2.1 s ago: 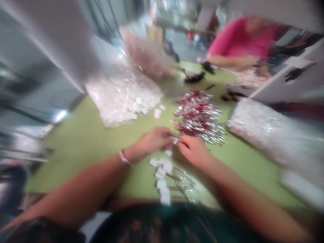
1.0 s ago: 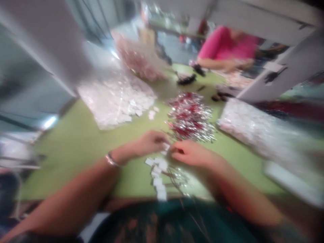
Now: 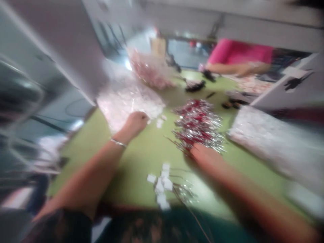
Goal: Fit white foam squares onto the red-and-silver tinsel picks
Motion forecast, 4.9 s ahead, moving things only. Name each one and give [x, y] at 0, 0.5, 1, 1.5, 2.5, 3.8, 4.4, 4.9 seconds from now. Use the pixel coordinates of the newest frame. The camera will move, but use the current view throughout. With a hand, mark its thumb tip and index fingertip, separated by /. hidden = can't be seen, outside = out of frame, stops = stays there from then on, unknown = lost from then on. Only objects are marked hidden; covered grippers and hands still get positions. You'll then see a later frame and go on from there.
white foam square: hidden hidden [160, 129] [174, 143] [176, 147] [171, 164] stops
white foam square: hidden hidden hidden hidden hidden [159, 121] [154, 126] [165, 133]
red-and-silver tinsel pick: hidden hidden [185, 150] [186, 151] [187, 154] [184, 176] stops
red-and-silver tinsel pick: hidden hidden hidden hidden hidden [172, 142] [171, 137] [180, 141]
left hand: [149, 120]/[149, 126] [159, 127]/[159, 125] [162, 132]/[162, 130] [175, 145]/[177, 142] [177, 147]/[176, 147] [160, 126]/[163, 124] [159, 128]/[160, 125] [168, 136]/[170, 133]
right hand: [192, 154]/[193, 157] [199, 141]/[198, 144] [186, 153]/[186, 156] [185, 153]/[185, 156] [187, 154]/[186, 161] [184, 148]/[183, 152] [170, 137]/[170, 140] [177, 141]/[177, 144]

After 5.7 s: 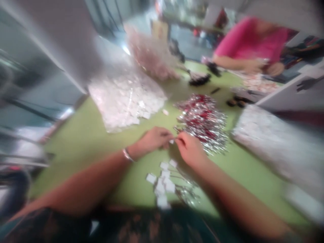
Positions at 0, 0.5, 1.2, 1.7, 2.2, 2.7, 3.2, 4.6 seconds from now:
white foam square: [172, 141] [168, 156] [168, 156] [168, 156] [168, 156] [168, 156] [168, 156] hidden
white foam square: hidden hidden [167, 130] [170, 131] [171, 130] [178, 139] [178, 141] [161, 148]
red-and-silver tinsel pick: [181, 142] [180, 150] [180, 164] [180, 164] [180, 164] [180, 164] [180, 164] hidden
red-and-silver tinsel pick: hidden hidden hidden hidden [193, 138] [191, 144] [190, 144] [174, 156]
left hand: [175, 138]/[172, 143] [146, 109]/[144, 103] [159, 109]/[154, 102] [172, 133]/[167, 133] [174, 134]/[176, 127] [181, 142]/[184, 135] [179, 143]/[180, 138] [163, 132]/[161, 135]
right hand: [178, 140]/[178, 143] [174, 152]/[174, 159] [193, 144]/[192, 148] [191, 140]/[191, 142] [193, 138]/[192, 140] [191, 144]/[188, 147] [193, 144]/[190, 147] [187, 161]/[189, 169]

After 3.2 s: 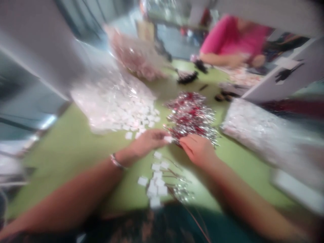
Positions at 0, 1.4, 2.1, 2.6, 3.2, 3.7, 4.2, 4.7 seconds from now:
white foam square: [168, 140] [152, 149] stops
white foam square: hidden hidden [159, 132] [166, 137] [169, 141] [170, 144] [170, 145] [163, 166]
red-and-silver tinsel pick: [180, 142] [165, 156] [165, 156] [165, 156] hidden hidden hidden hidden
red-and-silver tinsel pick: hidden hidden [180, 142] [182, 144] [178, 150] [179, 148] [177, 149] hidden
left hand: [169, 142]/[170, 137] [153, 133]/[152, 136] [161, 134]/[163, 132] [166, 138]/[168, 132] [168, 138]/[170, 136] [171, 147]/[172, 145] [171, 147]/[171, 146] [151, 138]/[145, 136]
right hand: [183, 142]/[180, 145] [179, 159]/[181, 167] [184, 142]/[183, 144] [183, 144]/[181, 146] [177, 151]/[178, 160] [177, 153]/[180, 160] [174, 150]/[178, 157] [167, 160]/[165, 160]

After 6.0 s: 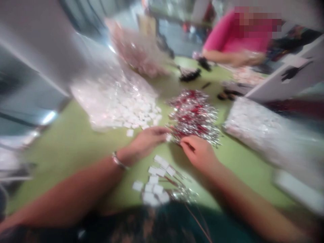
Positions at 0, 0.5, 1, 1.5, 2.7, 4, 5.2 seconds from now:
white foam square: [168, 138] [170, 140] [172, 145] [163, 161] hidden hidden hidden
white foam square: [130, 133] [130, 133] [130, 133] hidden [168, 139] [172, 150] [165, 160]
red-and-silver tinsel pick: hidden hidden hidden hidden [178, 145] [181, 153] hidden
left hand: [170, 137]/[171, 133] [170, 140]/[171, 136] [172, 145]/[174, 145] [139, 131]/[133, 132] [168, 136]/[167, 137] [174, 153]/[172, 151] [159, 130]/[163, 128]
right hand: [183, 143]/[180, 146] [180, 148]/[185, 158] [177, 150]/[180, 157] [173, 156]/[174, 162] [179, 146]/[176, 148] [179, 153]/[181, 160] [174, 144]/[172, 147]

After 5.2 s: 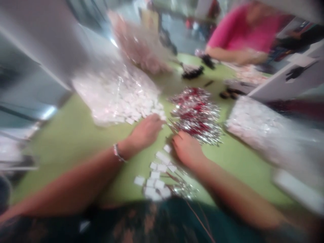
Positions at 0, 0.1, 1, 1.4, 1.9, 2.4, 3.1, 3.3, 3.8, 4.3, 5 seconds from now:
white foam square: [163, 126] [164, 126] [165, 130] [167, 131] [171, 138] [167, 132] [173, 138] [173, 138] [174, 146] [167, 156] [167, 156]
white foam square: hidden hidden hidden hidden hidden hidden hidden hidden hidden [154, 122] [159, 118]
red-and-silver tinsel pick: hidden hidden hidden [178, 145] [182, 144] [184, 140] [184, 144] [185, 144] [184, 150] [181, 166] hidden
left hand: [161, 127]/[164, 125] [163, 127]/[167, 124] [167, 135]/[170, 127] [166, 135]/[172, 130] [170, 140]/[173, 136] [169, 136]/[171, 133] [170, 139]/[173, 139] [170, 139]/[173, 139] [173, 148]/[177, 147] [159, 126]/[161, 125] [158, 122]/[161, 118]
right hand: [175, 141]/[173, 144] [177, 137]/[176, 140] [184, 163]/[191, 172] [179, 150]/[178, 154] [180, 146]/[179, 150] [184, 141]/[182, 146] [184, 145]/[182, 152] [184, 144]/[182, 151] [180, 149]/[181, 156] [175, 157]/[179, 166] [174, 134]/[174, 139]

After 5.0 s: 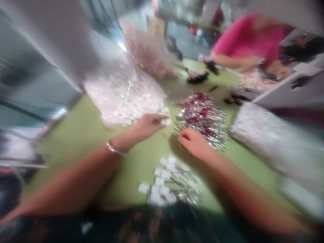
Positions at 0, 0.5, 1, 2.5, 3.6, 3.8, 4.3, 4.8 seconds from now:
white foam square: [166, 122] [172, 134] [176, 140] [170, 160] hidden hidden hidden hidden
white foam square: hidden hidden hidden [170, 127] [183, 141] [180, 143] [173, 147] [173, 147]
white foam square: hidden hidden hidden [173, 117] [173, 117] [173, 117] [171, 123] [169, 128]
red-and-silver tinsel pick: [181, 136] [180, 142] [183, 147] [184, 167] hidden hidden hidden hidden
red-and-silver tinsel pick: hidden hidden hidden [193, 140] [188, 144] [186, 146] [184, 150] [182, 155]
left hand: [165, 126]/[168, 121] [173, 131]/[173, 131] [175, 139]/[174, 139] [165, 127]/[171, 125] [179, 145]/[181, 141] [177, 147]/[177, 144] [170, 125]/[175, 119] [168, 129]/[173, 124]
right hand: [180, 138]/[180, 143] [180, 143]/[184, 154] [182, 145]/[184, 152] [193, 140]/[195, 144] [186, 143]/[184, 148] [182, 145]/[182, 150] [178, 144]/[177, 150] [184, 139]/[183, 142]

